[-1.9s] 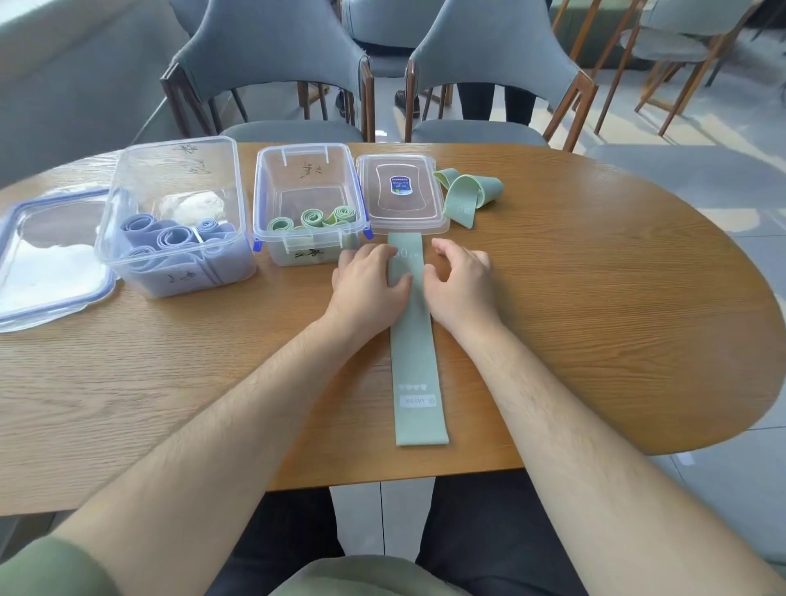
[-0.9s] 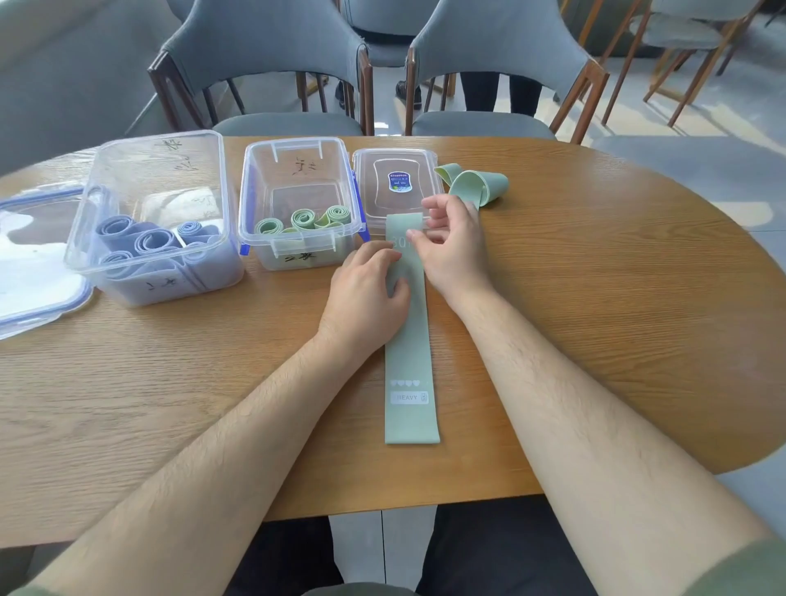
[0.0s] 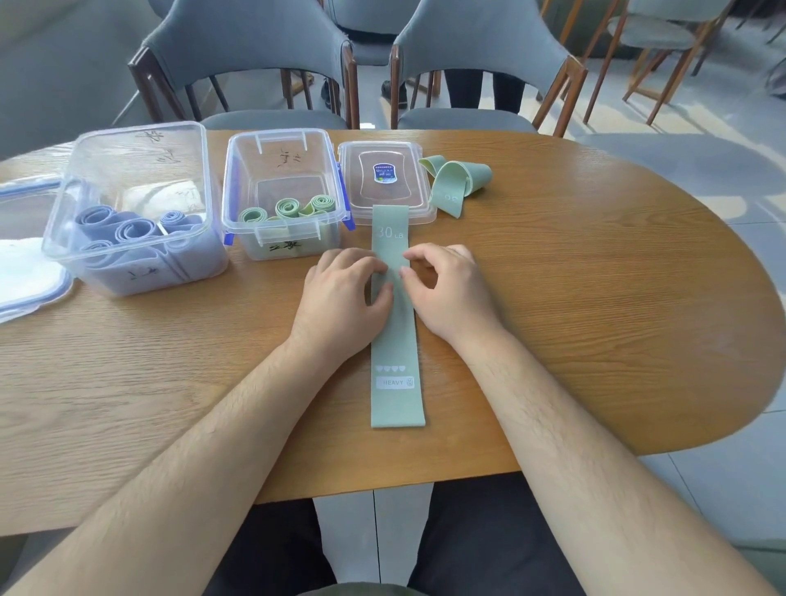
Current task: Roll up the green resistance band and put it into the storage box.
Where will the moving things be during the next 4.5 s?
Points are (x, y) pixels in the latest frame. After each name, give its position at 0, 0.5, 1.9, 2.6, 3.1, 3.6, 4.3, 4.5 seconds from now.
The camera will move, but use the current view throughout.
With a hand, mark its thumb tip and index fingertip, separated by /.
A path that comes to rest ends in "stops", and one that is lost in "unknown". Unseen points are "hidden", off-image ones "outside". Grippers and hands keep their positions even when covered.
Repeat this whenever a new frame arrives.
left hand: (385, 285)/(380, 275) (380, 308)/(376, 303) (383, 358)/(375, 343) (394, 402)/(390, 386) (404, 415)/(390, 416) (406, 424)/(402, 421) stops
right hand: (406, 267)/(404, 253) (404, 283)/(407, 270) (403, 354)/(406, 328) (403, 390)/(406, 370) (390, 326)/(366, 316) (393, 266)/(376, 246) (381, 273)/(367, 252) (377, 276)/(366, 252)

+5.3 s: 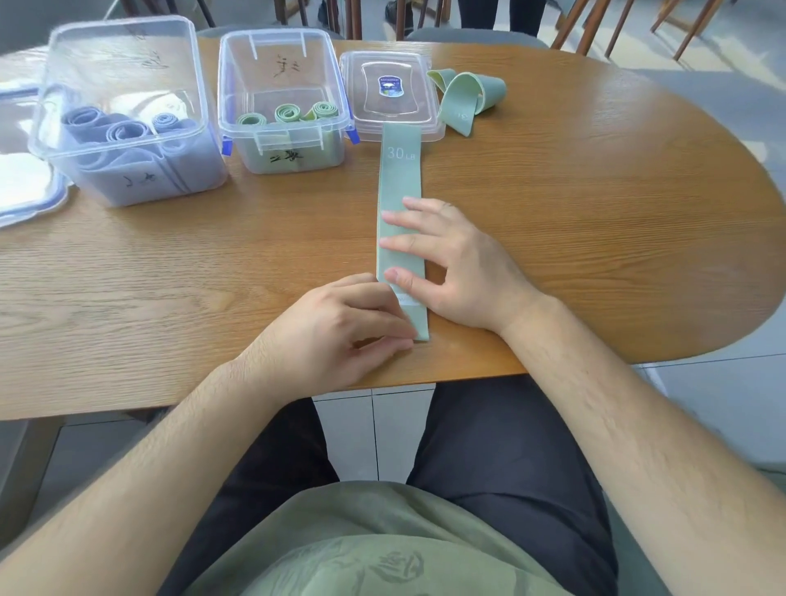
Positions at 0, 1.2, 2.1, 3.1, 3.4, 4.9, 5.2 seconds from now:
left hand: (407, 335)/(410, 334) (399, 331)/(393, 329) (401, 343)/(384, 316) (390, 320)/(382, 319) (391, 321)/(385, 319) (382, 303)/(385, 309) (370, 298)/(383, 309)
right hand: (392, 268)/(384, 244) (410, 341)/(414, 335) (415, 342)/(418, 337) (411, 324)/(407, 331) (408, 335)/(409, 334) (411, 307)/(408, 317) (409, 310)/(407, 309)

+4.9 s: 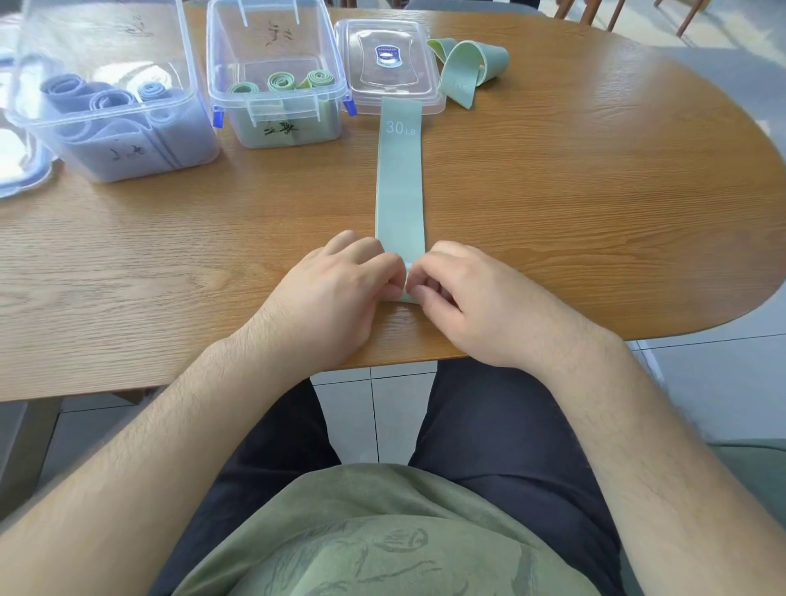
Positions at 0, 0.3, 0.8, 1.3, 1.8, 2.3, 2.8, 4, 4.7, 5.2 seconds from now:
green resistance band: (400, 200) (400, 199) (398, 199) (399, 195) (401, 194) (399, 193) (398, 187) (401, 179) (401, 174) (410, 193)
left hand: (386, 279)/(389, 287) (373, 274)/(387, 287) (395, 296)/(385, 287) (387, 270)/(387, 271) (391, 274)/(387, 266) (389, 279)/(386, 262) (390, 257)/(386, 253) (395, 244)/(394, 227) (392, 232)/(390, 208) (387, 243)/(389, 231)
right hand: (416, 283)/(413, 295) (414, 287)/(411, 287) (416, 286)/(415, 290) (417, 287)/(411, 282) (420, 270)/(418, 262) (417, 269)/(412, 264) (419, 253)/(417, 251) (419, 237)/(413, 228) (418, 232)/(416, 219) (419, 247)/(423, 241)

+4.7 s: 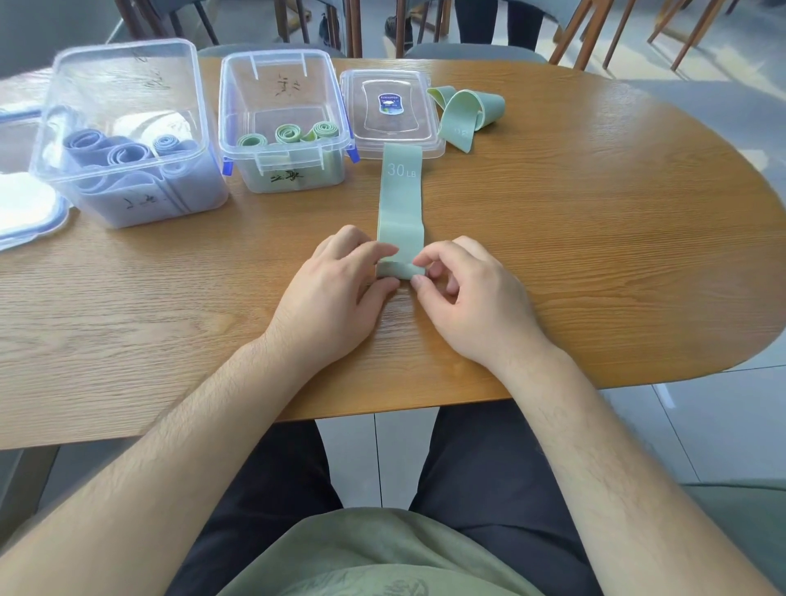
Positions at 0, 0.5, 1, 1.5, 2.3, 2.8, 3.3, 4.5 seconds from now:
green resistance band: (400, 221) (410, 239) (409, 234) (405, 238) (406, 234) (408, 228) (408, 220) (407, 212)
left hand: (392, 277)/(390, 252) (387, 287)/(390, 275) (399, 285)/(392, 266) (392, 281)/(391, 266) (400, 281)/(392, 269) (396, 267)/(397, 254) (398, 260)/(395, 237) (390, 231)/(394, 220)
right hand: (418, 276)/(415, 263) (419, 292)/(423, 286) (426, 272)/(427, 277) (422, 288)/(426, 274) (421, 282)/(427, 267) (426, 264)/(425, 253) (426, 249)/(421, 241) (423, 228)/(420, 205)

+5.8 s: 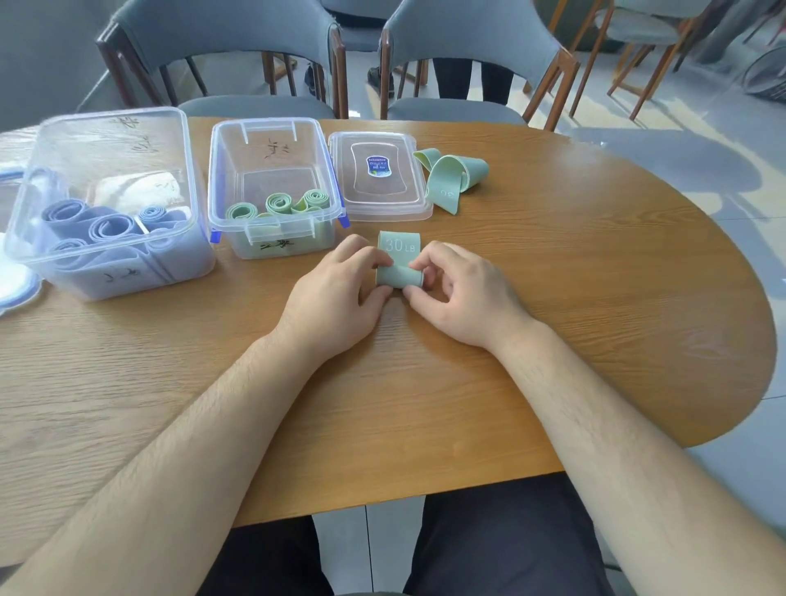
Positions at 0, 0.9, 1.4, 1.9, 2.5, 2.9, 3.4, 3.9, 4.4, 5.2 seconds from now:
green resistance band: (399, 268) (403, 257) (409, 244) (402, 253) (339, 181) (256, 152) (242, 180) (245, 201) (249, 199) (256, 195)
left hand: (390, 289)/(389, 266) (384, 273)/(390, 249) (395, 267)/(402, 232) (405, 266)/(394, 242) (329, 207)/(321, 161) (250, 166)/(242, 146) (209, 201)/(241, 187) (217, 203)/(242, 217) (247, 182)/(251, 199) (436, 233)/(449, 220)
right hand: (409, 292)/(419, 278) (410, 276)/(417, 250) (416, 255)/(415, 235) (411, 249)/(419, 260) (342, 199)/(344, 176) (254, 168)/(250, 141) (234, 190)/(243, 184) (254, 185)/(233, 194) (339, 181)/(329, 176) (451, 218)/(447, 207)

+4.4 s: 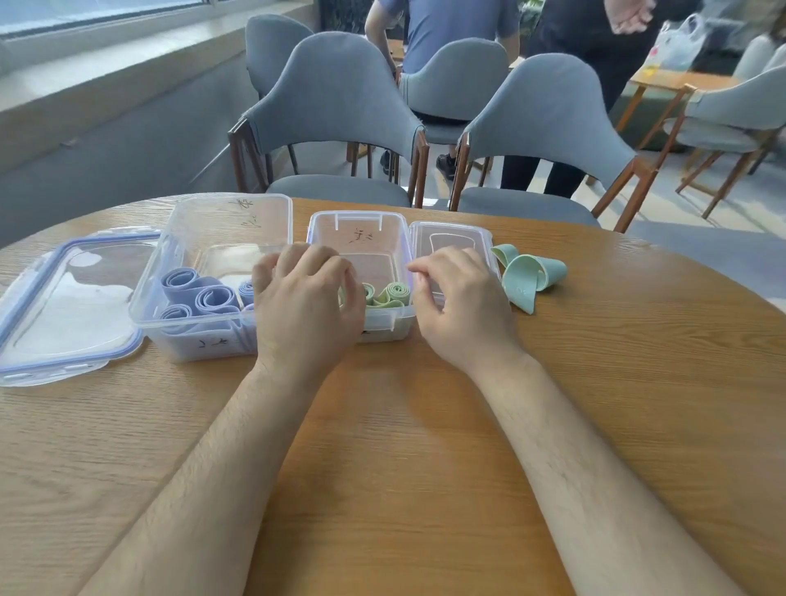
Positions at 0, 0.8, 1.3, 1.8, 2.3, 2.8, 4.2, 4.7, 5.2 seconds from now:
green resistance band: (529, 274) (529, 274) (525, 290) (459, 341) (487, 366) (460, 364) (466, 363) (469, 384) (475, 396)
left hand: (341, 271)/(340, 284) (510, 331)/(525, 318) (508, 352)/(513, 319) (440, 342)/(459, 331) (483, 353)/(491, 351) (489, 388)/(479, 334) (472, 479)/(495, 450) (461, 500)/(466, 462) (476, 523)/(459, 492)
right hand: (425, 276)/(414, 269) (527, 317)/(522, 303) (524, 324)/(526, 334) (473, 340)/(466, 332) (515, 311)/(515, 327) (485, 318)/(485, 326) (478, 336)/(479, 294) (489, 417)/(482, 393) (491, 516)/(494, 502)

